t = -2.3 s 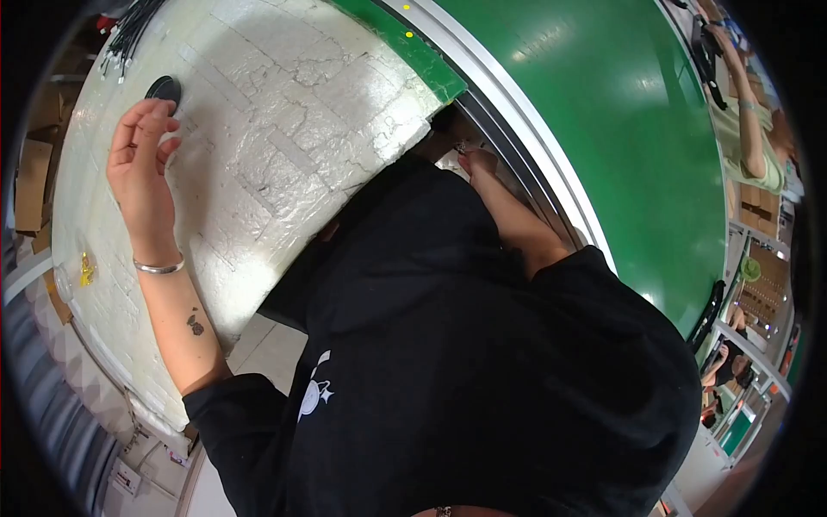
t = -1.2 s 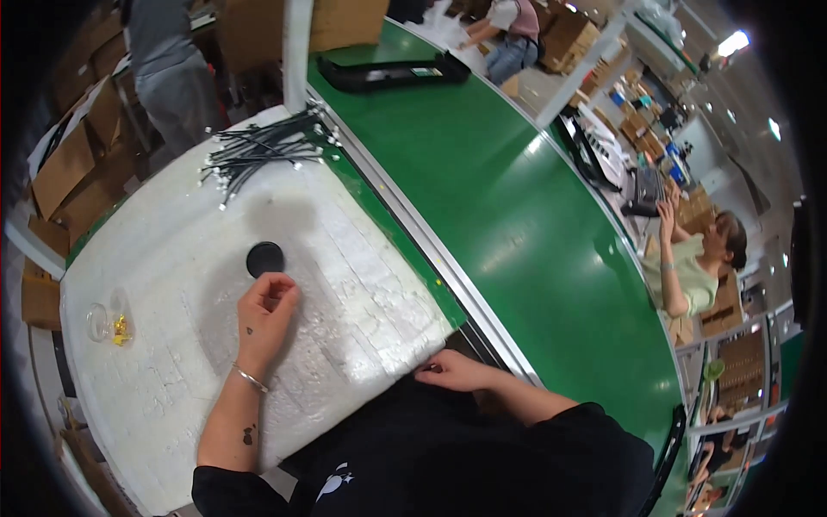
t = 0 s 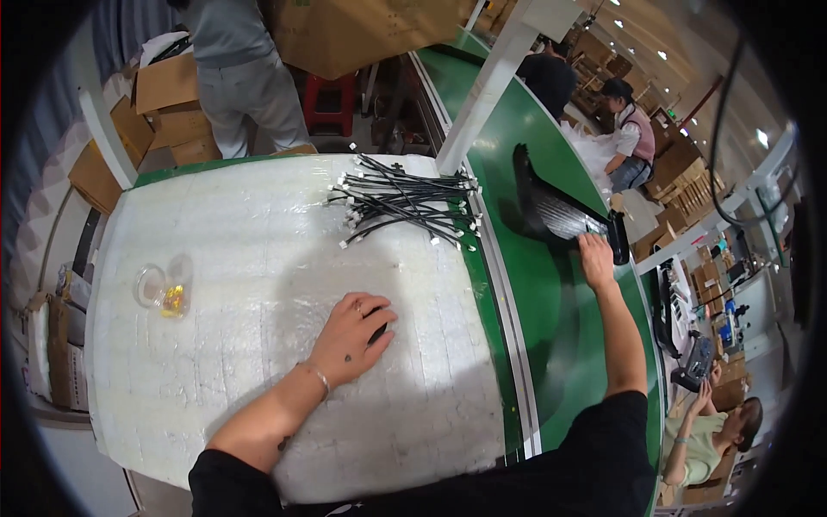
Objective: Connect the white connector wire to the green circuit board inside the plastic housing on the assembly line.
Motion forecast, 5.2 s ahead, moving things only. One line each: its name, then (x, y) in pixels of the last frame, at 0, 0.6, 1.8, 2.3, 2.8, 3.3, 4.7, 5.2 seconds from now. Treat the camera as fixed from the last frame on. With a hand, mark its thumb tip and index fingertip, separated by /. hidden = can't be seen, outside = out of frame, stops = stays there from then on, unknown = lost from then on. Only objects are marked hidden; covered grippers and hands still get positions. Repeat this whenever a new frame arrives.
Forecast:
black round jar lid: (375, 326) (131, 367) (135, 402) stops
black plastic housing with circuit board: (566, 215) (388, 453) (302, 435) (313, 438) (321, 429) (322, 438) (362, 436) (405, 410)
black wire with white connectors: hidden hidden hidden (360, 171) (351, 183) (333, 191) (527, 400) (516, 386)
left hand: (388, 335)/(393, 318) (141, 357)/(133, 335) (322, 489)/(308, 476) (319, 485)/(302, 470) (318, 480)/(301, 466) (321, 489)/(304, 474) (382, 423)/(392, 377) (357, 428)/(370, 377)
right hand: (577, 251)/(580, 241) (417, 440)/(412, 438) (379, 142)/(381, 142) (364, 147)/(368, 143) (370, 148)/(367, 149) (348, 162)/(348, 156) (462, 402)/(460, 400) (416, 451)/(417, 430)

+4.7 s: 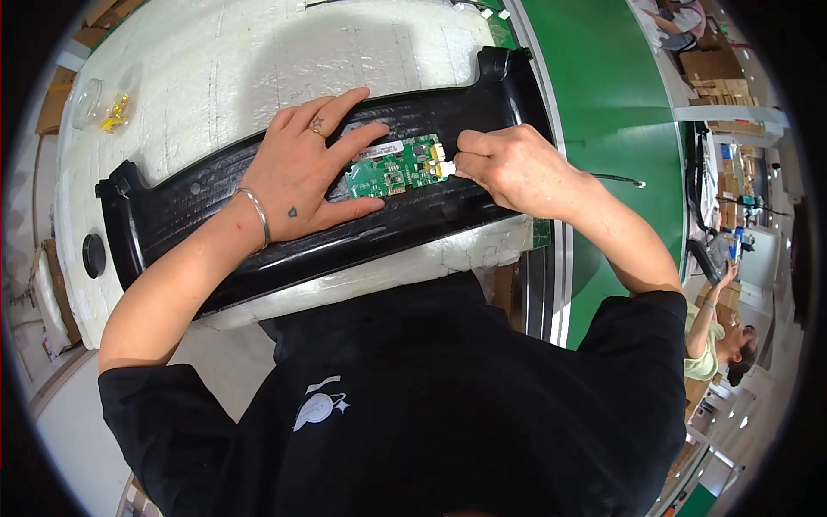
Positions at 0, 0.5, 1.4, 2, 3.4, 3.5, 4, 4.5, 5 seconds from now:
black round jar lid: (93, 255) (93, 255) (93, 255) (93, 255) (93, 255) (93, 255) (84, 205) (84, 114) (183, 85)
clear plastic candy jar: (103, 107) (103, 107) (103, 107) (103, 107) (147, 69) (164, 68) (194, 95) (194, 95) (217, 116)
red and gold wrapped candy: hidden hidden hidden hidden (180, 3) (221, 4) (298, 25) hidden hidden
black plastic housing with circuit board: (329, 200) (358, 152) (654, 78) (618, 39) stops
black wire with white connectors: (569, 172) (560, 165) (679, 216) (654, 126) stops
left hand: (367, 194)/(380, 124) (334, 205)/(350, 127) (87, 141)/(79, 111) (109, 117)/(66, 143) (206, 74)/(160, 34) (216, 78)/(173, 41) (127, 214)/(82, 191) (105, 108)/(82, 111) (221, 93)/(190, 76)
right hand: (477, 169)/(475, 165) (412, 230)/(413, 196) (646, 159)/(660, 167) outside (214, 20)/outside outside (282, 10)/(264, 9) (274, 33)/(263, 36) (275, 41)/(258, 46)

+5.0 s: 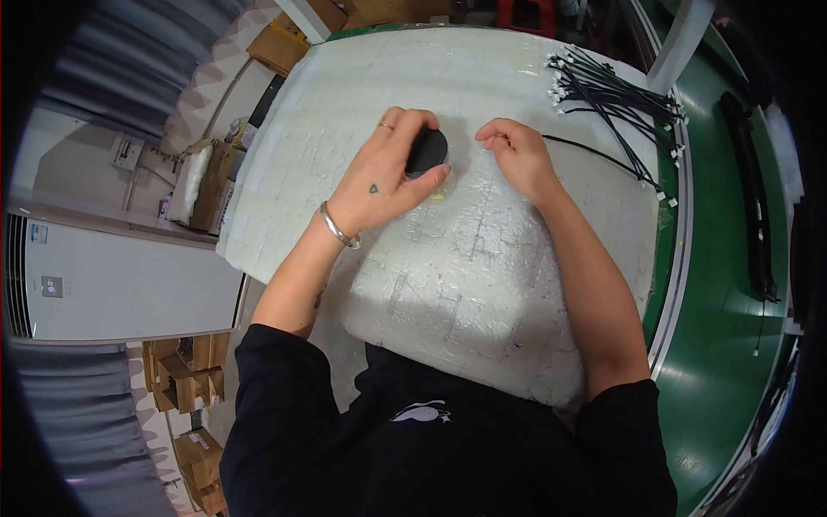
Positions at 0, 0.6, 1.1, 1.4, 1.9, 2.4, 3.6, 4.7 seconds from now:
black round jar lid: (425, 151) (440, 156) (405, 180) (404, 140) (411, 166) (311, 97) hidden hidden
clear plastic candy jar: (437, 185) (426, 205) (412, 230) (422, 186) (391, 174) (336, 142) hidden hidden
red and gold wrapped candy: hidden hidden hidden (451, 206) (447, 185) (443, 164) (521, 134) (500, 123)
left hand: (448, 171)/(429, 143) (460, 162)/(446, 138) (413, 201)/(476, 143) (389, 162)/(389, 70) (320, 187)/(385, 75) (351, 171)/(322, 48) (514, 101)/(518, 99) (473, 122)/(483, 136)
right hand: (497, 140)/(482, 136) (427, 188)/(438, 162) (413, 270)/(398, 225) (401, 251)/(407, 177) (365, 289)/(347, 168) (394, 203)/(399, 158) (520, 108)/(509, 98) (516, 112)/(518, 126)

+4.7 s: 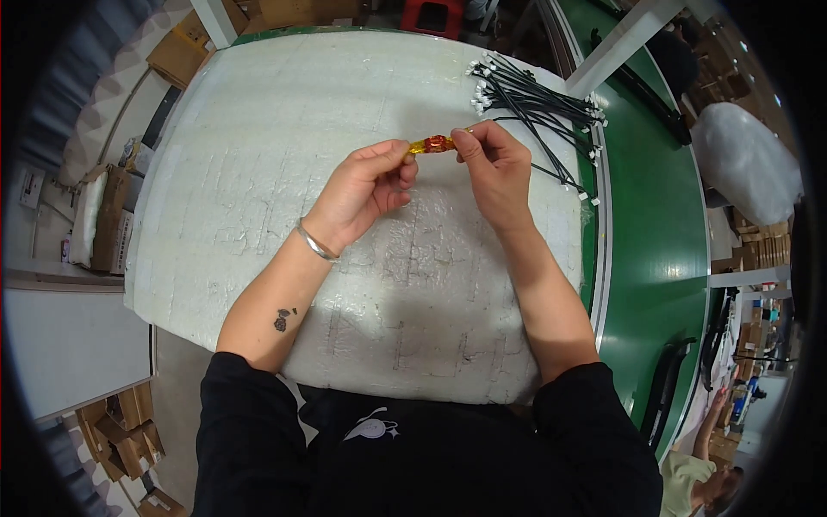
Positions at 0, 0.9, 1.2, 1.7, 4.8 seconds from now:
red and gold wrapped candy: (433, 145) (431, 162) (417, 173) (419, 189) hidden
left hand: (404, 143)/(414, 159) (407, 158)/(421, 165) (397, 155)/(417, 175) (390, 157)/(433, 170) unknown
right hand: (452, 133)/(450, 147) (455, 133)/(454, 156) (449, 162)/(441, 155) (453, 177)/(455, 171) (569, 408)/(556, 386)

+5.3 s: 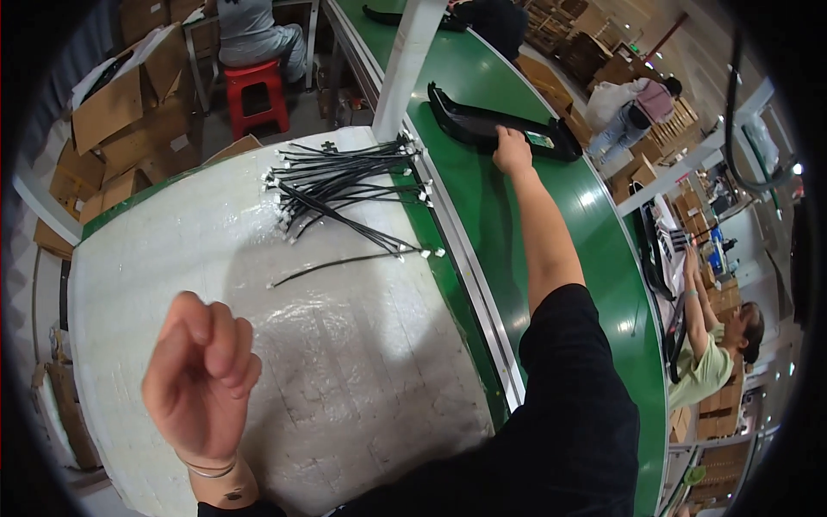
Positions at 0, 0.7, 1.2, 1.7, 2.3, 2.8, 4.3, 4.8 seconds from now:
black plastic housing with circuit board: (501, 129) (469, 319) (300, 448) (312, 480) (323, 456) (328, 453) (501, 310) (554, 225)
black wire with white connectors: (346, 260) (346, 260) (339, 248) (334, 319) (496, 393) (496, 395) (618, 390) (615, 339)
left hand: (167, 322)/(190, 338) (380, 402)/(378, 343) (167, 497)/(160, 479) (246, 486)/(231, 464) (340, 466)/(346, 424) (336, 461)/(344, 425) outside outside
right hand: (498, 148)/(499, 125) (484, 395)/(481, 395) (293, 253)/(297, 247) (298, 304)/(290, 295) (432, 426)/(431, 425) (432, 431)/(437, 431) (560, 408)/(573, 413) (574, 293)/(586, 289)

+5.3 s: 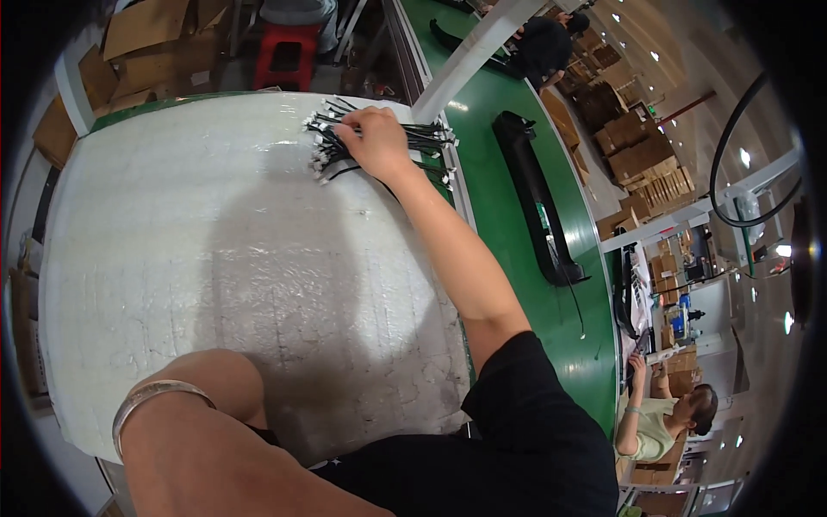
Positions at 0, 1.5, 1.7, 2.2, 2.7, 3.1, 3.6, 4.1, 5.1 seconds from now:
black wire with white connectors: (375, 158) (312, 283) (324, 272) (311, 266) (316, 286) (307, 286) (314, 272) (324, 282) (322, 279)
left hand: outside outside/(513, 516) (484, 477)/(499, 457) (438, 398)/(445, 383) (393, 399)/(421, 400) (406, 405)/(429, 398) (393, 405)/(416, 401) (399, 410)/(424, 404) unknown
right hand: (346, 129)/(352, 123) (234, 309)/(244, 301) (238, 308)/(249, 303) (207, 323)/(216, 307) (229, 319)/(228, 312) (232, 315)/(226, 310) (235, 307)/(237, 302) (246, 311)/(248, 303) (250, 309)/(252, 301)

